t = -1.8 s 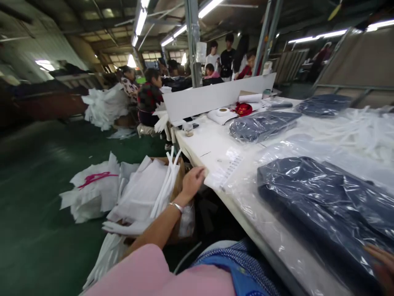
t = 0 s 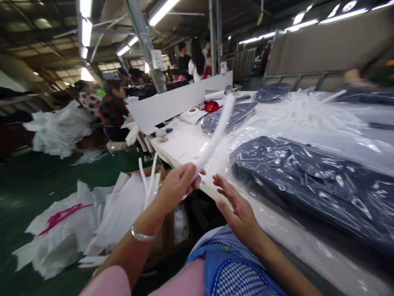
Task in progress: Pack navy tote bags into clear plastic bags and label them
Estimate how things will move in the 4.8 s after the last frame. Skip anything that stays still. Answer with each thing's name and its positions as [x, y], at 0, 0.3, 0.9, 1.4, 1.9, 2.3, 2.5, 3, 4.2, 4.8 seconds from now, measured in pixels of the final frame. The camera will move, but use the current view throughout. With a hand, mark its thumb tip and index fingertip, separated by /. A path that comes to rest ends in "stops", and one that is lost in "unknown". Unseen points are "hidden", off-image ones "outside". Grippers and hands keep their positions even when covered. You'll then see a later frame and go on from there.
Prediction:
navy tote bag in clear plastic bag: [311, 183] [311, 183] [311, 183] [311, 183] [311, 183] [305, 183] [312, 184] [329, 189] [326, 188] [329, 185]
white foam tube: [206, 155] outside outside outside outside outside outside outside [286, 215] [302, 210]
left hand: [195, 165]/[203, 175] [295, 242]/[289, 245] [299, 239]/[313, 228] [304, 224]/[307, 222] [297, 219]/[303, 218] [298, 220]/[302, 223] [307, 226]/[307, 227] [393, 199]/[379, 202] outside/[390, 197] [370, 203]/[367, 208]
right hand: [217, 202]/[215, 178] outside unknown

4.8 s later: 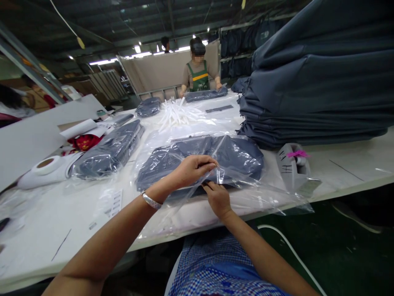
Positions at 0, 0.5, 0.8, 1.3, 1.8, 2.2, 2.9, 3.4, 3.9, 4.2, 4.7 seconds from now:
left hand: [215, 166]/[218, 168] [214, 193]/[219, 193] [216, 199]/[220, 198] [165, 179]/[164, 168] [163, 187]/[162, 176] [166, 195]/[175, 187] [164, 194]/[173, 186] [168, 189]/[173, 185] [190, 187]/[184, 176] [207, 192]/[215, 179] [201, 186]/[212, 176]

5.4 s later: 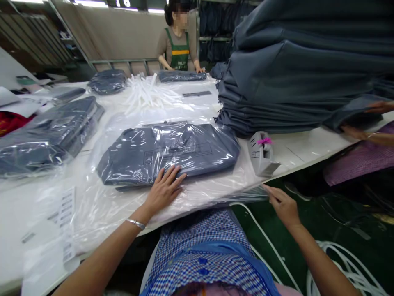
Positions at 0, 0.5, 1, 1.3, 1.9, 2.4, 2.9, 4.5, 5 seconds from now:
navy tote bag in clear plastic bag: [171, 155] [183, 156] [186, 155] [183, 155] [186, 155] [186, 155] [188, 152] [174, 158] [170, 158]
left hand: [180, 187]/[186, 174] [170, 210]/[174, 197] [138, 232]/[140, 221] [121, 226]/[128, 211] [70, 225]/[64, 219] [108, 214]/[105, 213] [129, 207]/[128, 204] [94, 246]/[53, 248] [58, 255]/[59, 234]
right hand: [268, 192]/[262, 185] [209, 204]/[200, 192] [182, 182]/[177, 166] [191, 216]/[183, 197] [170, 181]/[164, 163] [169, 180]/[163, 166] [172, 176]/[164, 166] [200, 210]/[191, 190] [259, 182]/[251, 177]

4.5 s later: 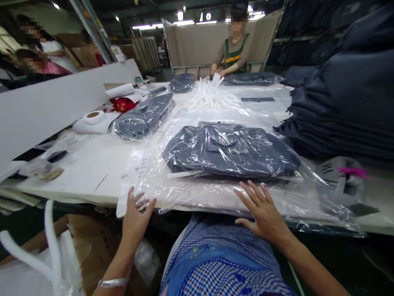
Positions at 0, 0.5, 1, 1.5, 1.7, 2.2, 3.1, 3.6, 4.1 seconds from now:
navy tote bag in clear plastic bag: [229, 154] [223, 153] [227, 154] [224, 154] [222, 153] [223, 153] [219, 155] [209, 153] [222, 153]
left hand: [155, 198]/[135, 187] [137, 193]/[141, 180] [165, 206]/[169, 192] [202, 211]/[213, 200] [194, 207]/[206, 197] [191, 201]/[202, 196] [167, 199]/[178, 189] unknown
right hand: [238, 213]/[235, 189] [325, 217]/[313, 207] [293, 231]/[294, 214] [280, 219]/[265, 206] [286, 216]/[273, 203] [288, 215]/[273, 205] [316, 223]/[305, 212] [329, 214]/[311, 203] [335, 213]/[321, 209]

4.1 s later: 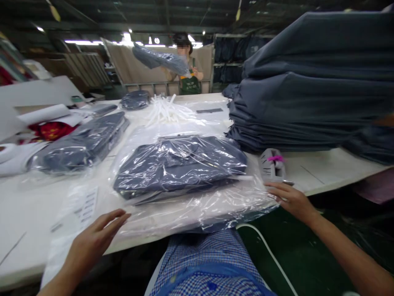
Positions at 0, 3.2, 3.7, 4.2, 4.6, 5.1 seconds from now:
navy tote bag in clear plastic bag: [182, 167] [184, 166] [180, 167] [186, 163] stops
left hand: [116, 227]/[127, 217] [140, 177]/[129, 186] [141, 177]/[130, 186] [130, 181]/[128, 184] [127, 177]/[126, 183] [122, 173]/[118, 174]
right hand: [273, 195]/[266, 194] [247, 163]/[248, 167] [227, 167]/[222, 156] [220, 177]/[219, 164] stops

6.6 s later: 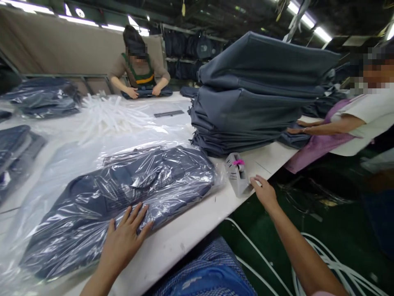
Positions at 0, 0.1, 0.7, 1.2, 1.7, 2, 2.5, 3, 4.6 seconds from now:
piece of clear tape: hidden hidden [251, 197] [256, 201] [198, 174] [191, 171] [189, 167] hidden hidden
right hand: [249, 178]/[249, 176] [251, 178]/[249, 180] [255, 194]/[253, 195] [258, 204]/[256, 203] [201, 178]/[206, 177] [194, 176]/[198, 173] [194, 175]/[193, 166] [225, 157]/[226, 156] [248, 201]/[241, 199]

